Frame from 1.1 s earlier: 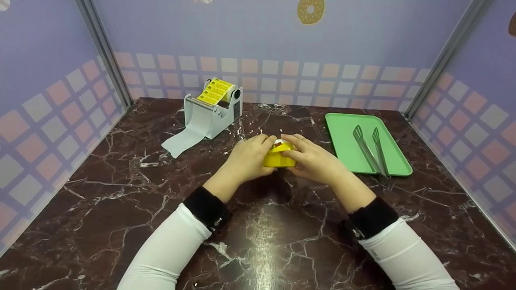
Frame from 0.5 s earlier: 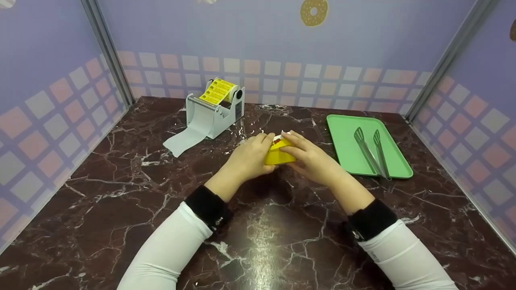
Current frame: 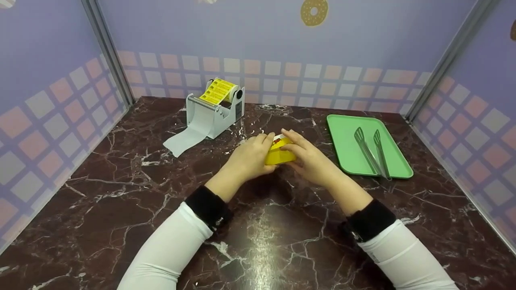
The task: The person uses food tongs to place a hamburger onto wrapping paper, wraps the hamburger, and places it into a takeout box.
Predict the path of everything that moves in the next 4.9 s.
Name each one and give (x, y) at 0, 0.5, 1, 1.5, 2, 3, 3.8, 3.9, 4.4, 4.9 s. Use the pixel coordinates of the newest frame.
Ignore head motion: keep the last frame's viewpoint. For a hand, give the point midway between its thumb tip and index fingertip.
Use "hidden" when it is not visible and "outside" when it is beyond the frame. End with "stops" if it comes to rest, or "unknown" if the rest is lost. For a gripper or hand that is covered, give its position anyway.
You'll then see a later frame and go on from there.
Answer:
left hand: (272, 147) (271, 149) (273, 154) (272, 158) (273, 155) (274, 153) (270, 149) stops

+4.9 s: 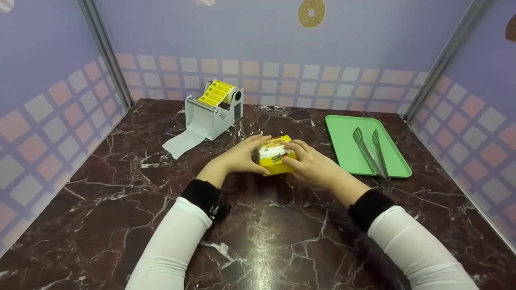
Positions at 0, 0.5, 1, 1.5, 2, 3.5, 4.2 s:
left hand: (268, 152) (272, 156) (272, 154) (274, 154) (282, 153) (280, 154) unknown
right hand: (283, 162) (283, 161) (282, 161) (290, 162) (302, 161) (292, 158) unknown

